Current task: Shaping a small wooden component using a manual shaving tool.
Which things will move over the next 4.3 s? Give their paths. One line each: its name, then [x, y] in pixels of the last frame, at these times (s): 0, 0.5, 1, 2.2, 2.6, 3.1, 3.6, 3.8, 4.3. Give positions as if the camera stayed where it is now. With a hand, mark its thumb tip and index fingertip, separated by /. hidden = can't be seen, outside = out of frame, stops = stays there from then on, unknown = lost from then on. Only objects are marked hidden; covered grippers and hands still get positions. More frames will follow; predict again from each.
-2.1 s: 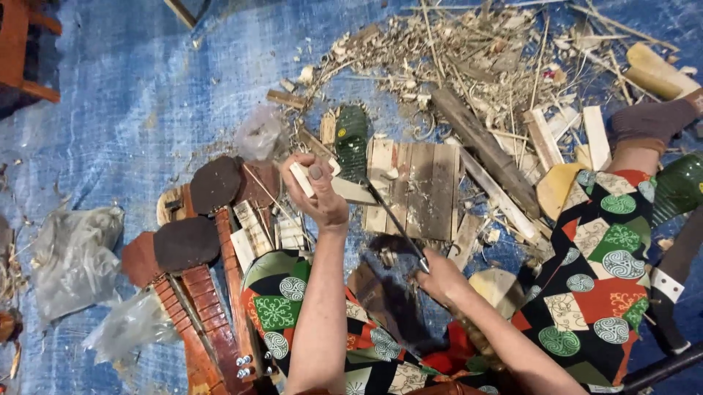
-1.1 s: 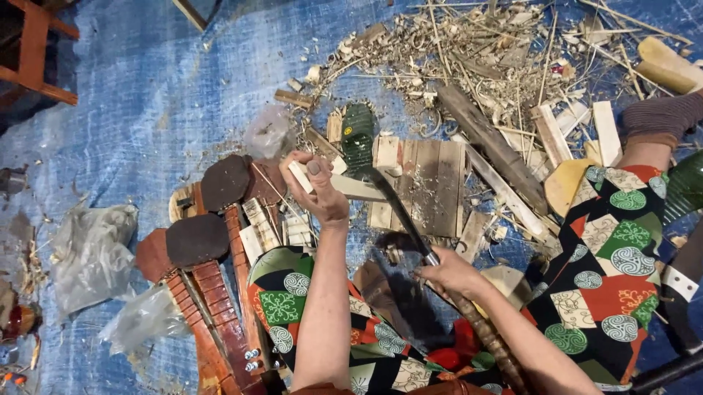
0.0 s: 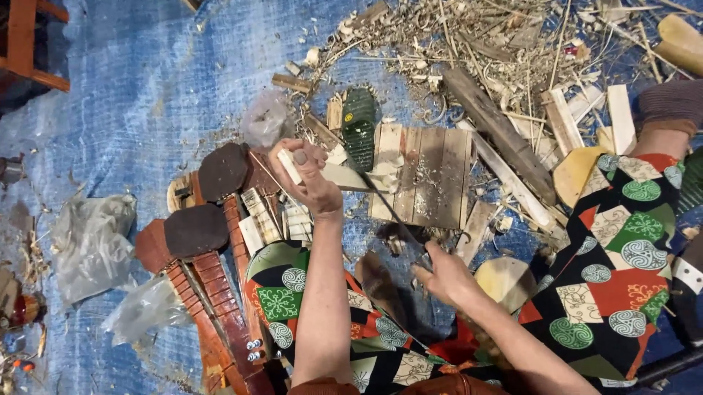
left hand: [298, 151]/[295, 141] [292, 155]/[288, 148] [289, 151]/[292, 143] [285, 156]/[290, 148] [289, 156]/[293, 146] [304, 162]/[304, 139] [315, 166]/[319, 131] [312, 163]/[313, 128] [326, 160]/[320, 156]
right hand: [418, 272]/[429, 244] [420, 260]/[422, 255] [412, 265]/[420, 242] [426, 256]/[427, 247] [422, 262]/[427, 242] [409, 273]/[423, 249] [417, 267]/[430, 248] [424, 263]/[437, 242] [425, 272]/[436, 254]

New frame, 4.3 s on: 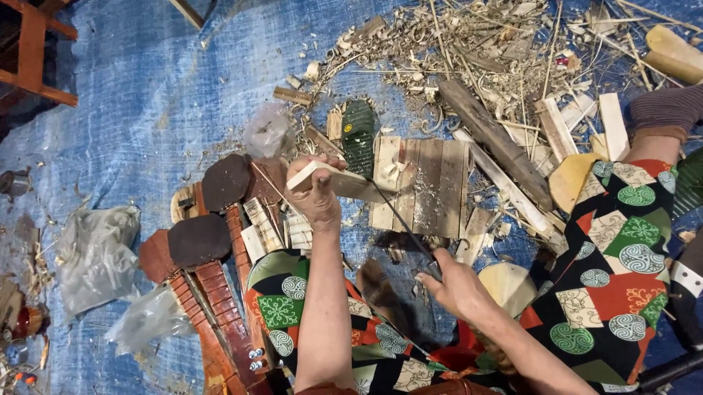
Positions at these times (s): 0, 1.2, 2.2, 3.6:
pale tapered wooden slat: [343, 182] [319, 188] [401, 197] [401, 175]
hooked billhook knife with wooden handle: [434, 266] [471, 258] [505, 270] [505, 270]
left hand: [324, 166]/[318, 163] [226, 187]/[255, 169] [261, 139]/[287, 134] [304, 118]/[312, 117]
right hand: [423, 278]/[434, 260] [457, 268]/[469, 256] [525, 255]/[526, 227] [562, 223]/[496, 239]

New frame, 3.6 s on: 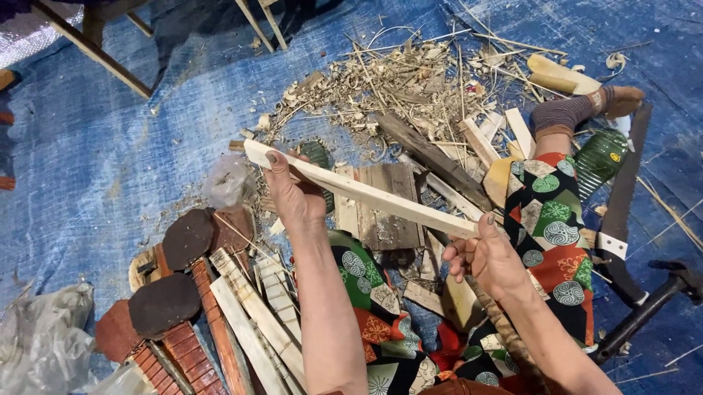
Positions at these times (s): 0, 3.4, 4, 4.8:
pale tapered wooden slat: [360, 192] hidden [296, 247] [319, 240]
hooked billhook knife with wooden handle: [469, 279] [469, 279] [482, 264] [529, 301]
right hand: [494, 210]/[450, 238] [524, 197]/[526, 180] [471, 275]/[476, 252] [532, 300]/[514, 300]

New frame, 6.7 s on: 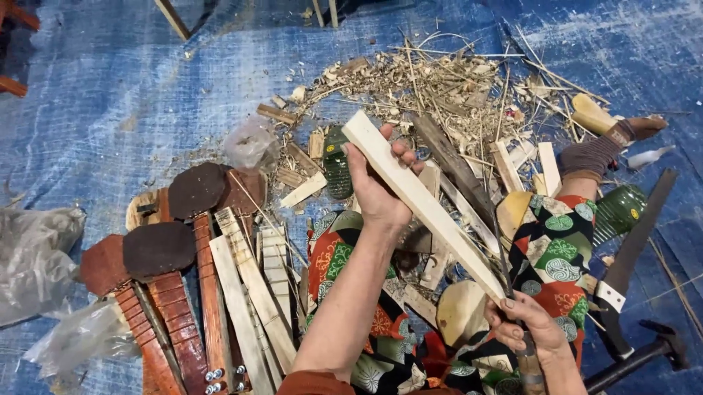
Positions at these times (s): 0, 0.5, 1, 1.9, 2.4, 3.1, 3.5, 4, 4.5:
pale tapered wooden slat: [424, 204] [394, 191] [372, 191] [365, 195] [362, 192] [365, 193] [378, 190] [378, 187] [351, 190]
hooked billhook knife with wooden handle: [513, 305] [510, 315] [482, 301] [470, 302] [484, 302] [517, 295] [456, 310] [456, 309] [505, 296]
left hand: [345, 146]/[388, 126] [301, 164]/[343, 125] [277, 184]/[315, 133] [249, 191]/[289, 137] [254, 182]/[294, 134] [273, 183]/[310, 134] [302, 186]/[336, 132] [289, 176]/[328, 125] [239, 191]/[276, 136]
right hand: [507, 302]/[489, 302] [489, 310]/[486, 304] [466, 306]/[469, 304] [455, 302]/[460, 299] [473, 292]/[474, 296] [506, 293]/[498, 272] [445, 319]/[438, 302] [446, 313]/[442, 296] [497, 292]/[491, 286]

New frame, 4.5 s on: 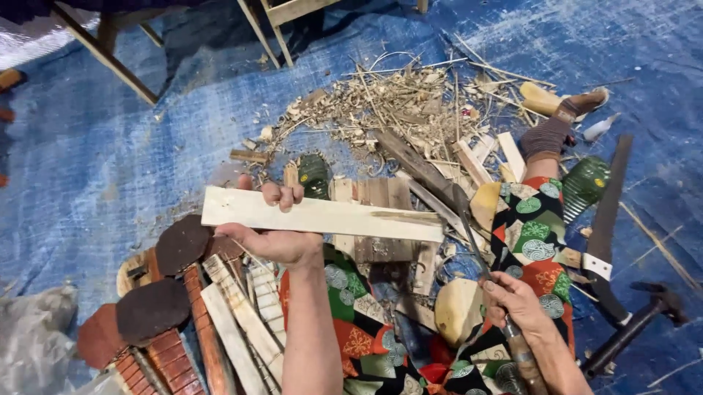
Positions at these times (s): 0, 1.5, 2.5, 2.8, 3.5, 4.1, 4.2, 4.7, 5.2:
pale tapered wooden slat: [323, 216] [338, 209] [334, 207] [324, 202] [330, 206] [392, 252] [397, 257] [451, 244] [461, 227]
hooked billhook knife with wooden handle: [494, 290] [485, 291] [464, 294] [494, 299] [511, 282] [484, 294] [481, 297] [464, 298] [507, 284]
left hand: [217, 236]/[244, 179] [253, 213]/[283, 157] [269, 177]/[286, 160] [275, 179]/[289, 165] [266, 184]/[295, 160] [350, 175]/[391, 169] [357, 181]/[398, 174] [439, 230]/[418, 190] [440, 302]/[438, 295]
right hand: [487, 287]/[480, 283] [464, 238]/[469, 212] [451, 298]/[456, 269] [484, 288]/[476, 281] [509, 276]/[495, 278] [478, 282]/[465, 268] [467, 285]/[456, 245] [446, 280]/[446, 270] [490, 232]/[489, 218]

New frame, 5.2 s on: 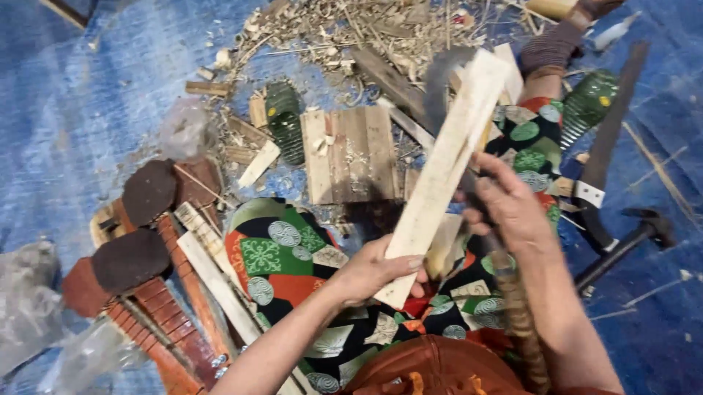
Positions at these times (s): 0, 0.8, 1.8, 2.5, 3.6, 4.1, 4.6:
pale tapered wooden slat: [444, 178] [406, 198] [401, 213] [401, 165] [319, 150] [314, 161] [322, 165]
hooked billhook knife with wooden handle: [492, 237] [458, 267] [497, 263] [495, 255] [478, 242] [429, 237] [393, 246]
left hand: [418, 262]/[418, 251] [354, 284]/[367, 259] [387, 215]/[383, 223] [418, 177]/[385, 155] [322, 163]/[274, 124] [313, 188]/[271, 145] [319, 195]/[277, 151]
right hand: [478, 181]/[477, 164] [457, 264]/[452, 266] [478, 233]/[477, 224] [469, 224]/[468, 207] [464, 220]/[460, 213] [418, 242]/[409, 207] [390, 255]/[377, 232]

